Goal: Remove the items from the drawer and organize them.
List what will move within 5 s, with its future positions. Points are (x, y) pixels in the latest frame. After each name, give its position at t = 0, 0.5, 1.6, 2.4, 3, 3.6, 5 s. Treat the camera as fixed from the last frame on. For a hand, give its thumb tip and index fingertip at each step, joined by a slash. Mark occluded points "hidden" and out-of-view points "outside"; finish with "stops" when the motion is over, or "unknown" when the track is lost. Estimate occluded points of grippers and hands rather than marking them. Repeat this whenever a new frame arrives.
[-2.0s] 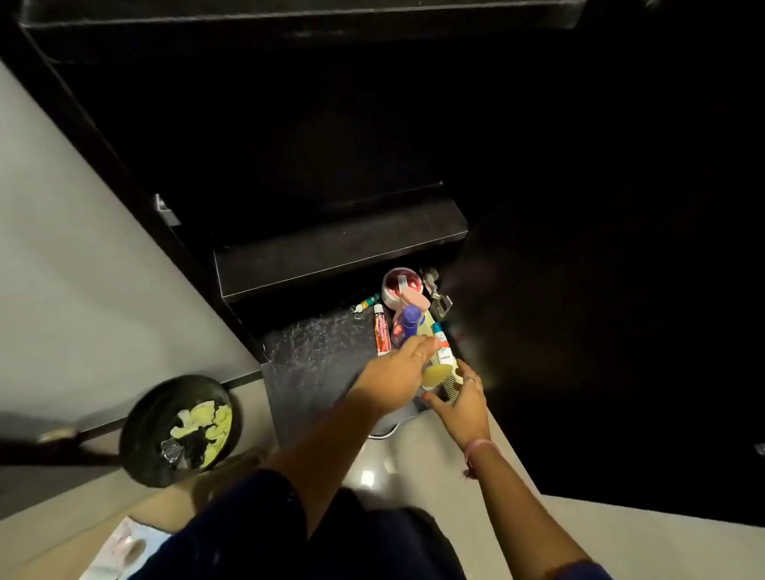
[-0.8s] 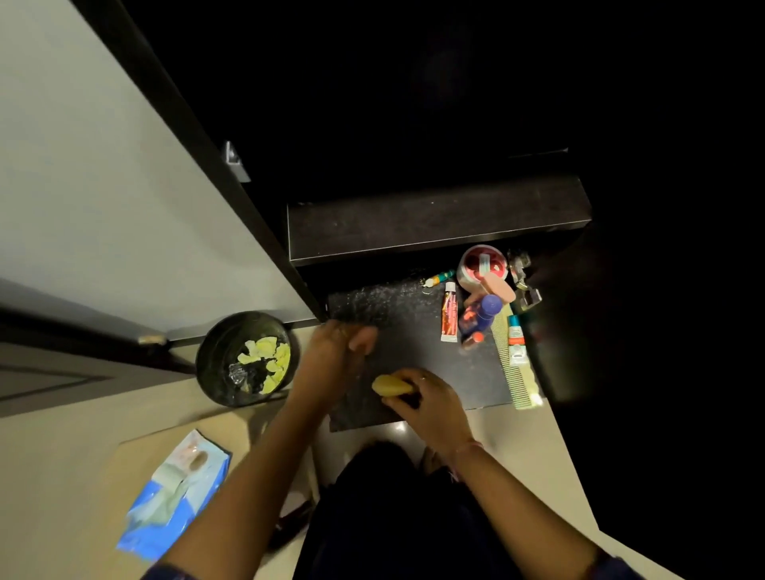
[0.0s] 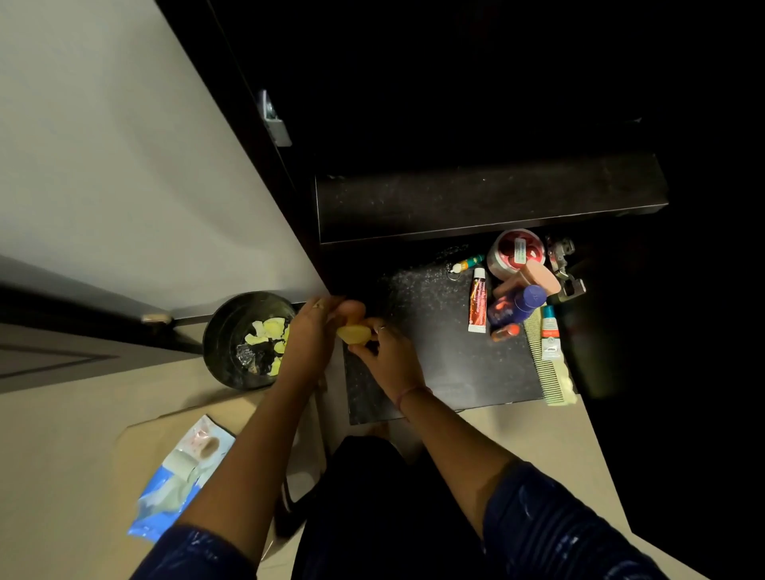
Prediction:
tall dark blue bottle: (521, 304) (521, 304) (516, 303) (354, 344) (359, 353) stops
small red-capped bottle: (506, 332) (506, 332) hidden (357, 379) stops
pink oval bottle: (534, 279) (534, 279) (534, 279) (534, 279) (534, 279) (530, 286) (381, 410)
left hand: (335, 315)/(337, 295) (330, 329)/(327, 311) (506, 348)/(502, 333) (367, 379)/(359, 385) (366, 383)/(352, 376) (427, 419)/(404, 411) (385, 402)/(383, 394)
right hand: (349, 345)/(360, 324) (388, 353)/(388, 331) (504, 316)/(521, 301) (354, 361)/(357, 333) (365, 372)/(370, 337) (544, 288)/(588, 257) (386, 417)/(374, 390)

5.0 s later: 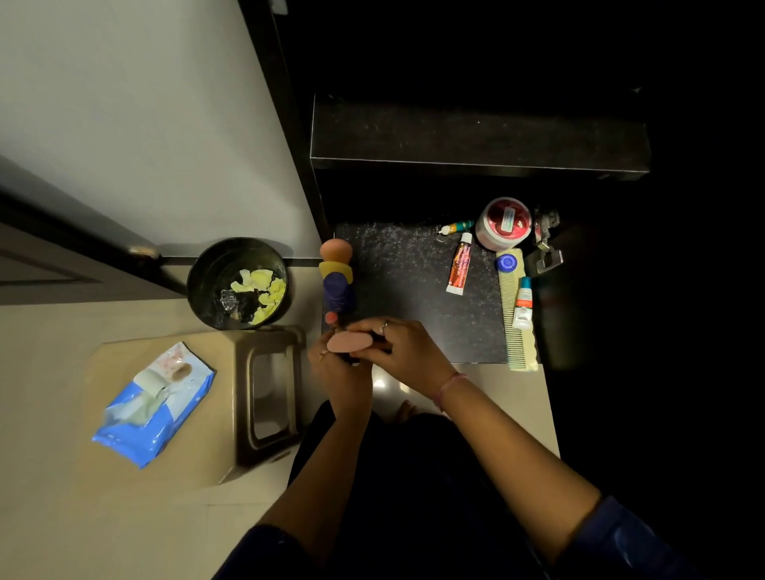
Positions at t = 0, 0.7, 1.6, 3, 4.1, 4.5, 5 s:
pink oval bottle: (350, 342) (338, 331) stops
round white jar with red lid: (506, 222) (506, 222) (493, 221) (360, 216) stops
red tube with white cap: (459, 265) (459, 265) (463, 257) (406, 316) (369, 282) stops
small green and yellow tube: (455, 227) (455, 227) (455, 227) (455, 227) (449, 232) (392, 260) (360, 291)
left hand: (356, 342)/(356, 333) (370, 342)/(338, 330) (470, 272)/(445, 257) (409, 324)/(415, 328) (410, 337)/(414, 330) (406, 344)/(410, 342) (407, 350)/(413, 346)
right hand: (355, 348)/(347, 324) (405, 331)/(397, 307) (488, 223)/(498, 216) (405, 305)/(408, 305) (462, 231)/(451, 225) (387, 269)/(388, 257) (396, 285)/(394, 276)

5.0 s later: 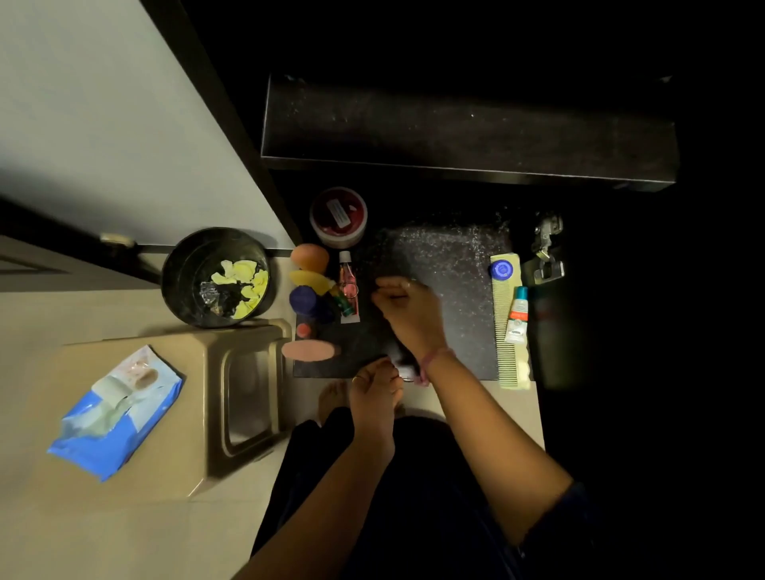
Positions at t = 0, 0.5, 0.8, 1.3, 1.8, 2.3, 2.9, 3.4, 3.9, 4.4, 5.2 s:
small blue-capped bottle: (501, 270) (501, 270) (500, 270) (503, 269) (460, 309) hidden hidden hidden (357, 337) stops
pale yellow comb: (509, 323) (516, 308) (522, 305) (531, 300) (518, 302) (396, 292) (381, 303) stops
white tube with teal cap: (518, 316) (520, 311) (517, 307) (515, 308) (493, 308) (384, 292) (378, 296) (408, 306) (391, 283) (367, 292) (365, 290)
left hand: (388, 367)/(394, 363) (450, 329)/(455, 337) (504, 277)/(484, 252) (514, 274)/(496, 269) (473, 318)/(465, 315) (396, 323)/(382, 301) (388, 343)/(375, 316) (369, 346)/(355, 313) (396, 385)/(380, 348) (387, 385)/(373, 349) (394, 384)/(378, 350)
right hand: (377, 296)/(375, 284) (516, 338)/(528, 326) (520, 323)/(524, 327) (517, 329)/(524, 327) (480, 324)/(497, 330) (387, 320)/(390, 313) (390, 314)/(389, 313) (410, 327)/(412, 324) (396, 306)/(393, 299) (373, 309)/(373, 305) (376, 317)/(379, 310)

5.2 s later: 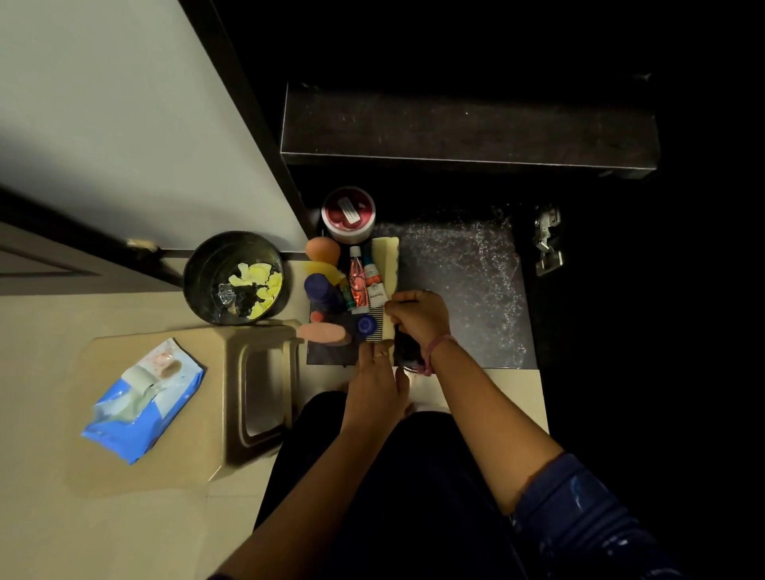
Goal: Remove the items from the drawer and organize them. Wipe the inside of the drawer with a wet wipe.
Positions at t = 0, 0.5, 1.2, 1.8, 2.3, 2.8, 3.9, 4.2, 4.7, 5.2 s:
white wet wipe: hidden hidden hidden hidden hidden (4, 420) (238, 443) (362, 408) (447, 374) (443, 310)
left hand: (401, 368)/(386, 337) (402, 375)/(386, 346) (233, 445)/(240, 441) (103, 459)/(101, 433) (103, 443)/(97, 421) (70, 435)/(50, 404) (207, 439)/(239, 414) (372, 398)/(388, 373) (443, 377)/(463, 357) (453, 334)/(447, 325)
right hand: (384, 306)/(387, 299) (396, 309)/(395, 304) (262, 436)/(261, 429) (115, 420)/(117, 410) (102, 402)/(117, 397) (23, 403)/(11, 412) (281, 406)/(282, 379) (416, 401)/(437, 364) (452, 397)/(458, 356) (497, 306)/(496, 300)

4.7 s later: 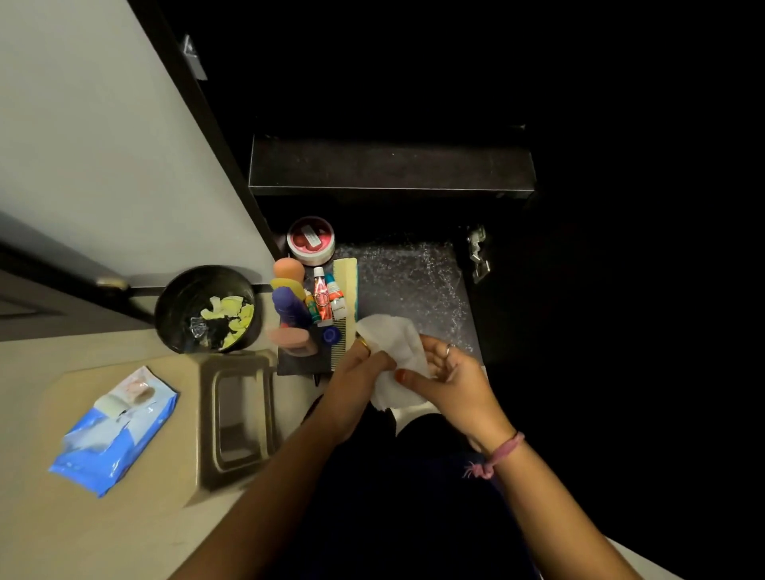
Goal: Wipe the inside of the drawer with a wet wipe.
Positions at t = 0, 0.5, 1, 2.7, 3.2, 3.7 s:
white wet wipe: (393, 356) (391, 310) (415, 323) (439, 257) (441, 244) (443, 232)
left hand: (391, 361)/(406, 343) (400, 328)/(396, 323) (396, 350)/(412, 330) (376, 384)/(381, 375) (375, 385)/(374, 370) (376, 386)/(369, 377)
right hand: (397, 374)/(399, 339) (433, 302)/(434, 298) (420, 317)/(413, 318) (449, 274)/(452, 249) unknown

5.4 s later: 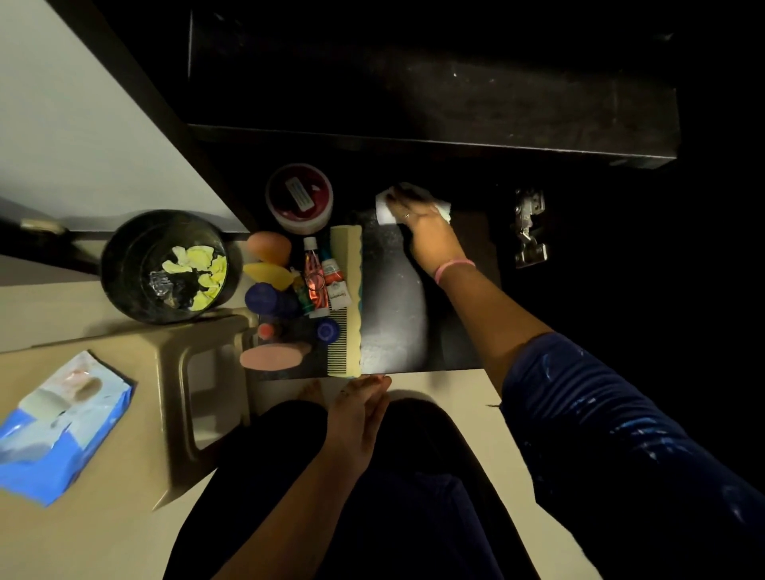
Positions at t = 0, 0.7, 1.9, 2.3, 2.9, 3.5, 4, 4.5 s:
white wet wipe: (408, 206) (439, 279) (446, 260) (462, 331) (461, 370) (374, 193) (403, 284) (408, 329)
right hand: (421, 226)/(391, 194) (459, 289)/(446, 281) (464, 286)/(447, 266) (475, 361)/(455, 332) (479, 402)/(458, 365) (380, 200)/(363, 177) (414, 307)/(385, 275) (438, 349)/(410, 335)

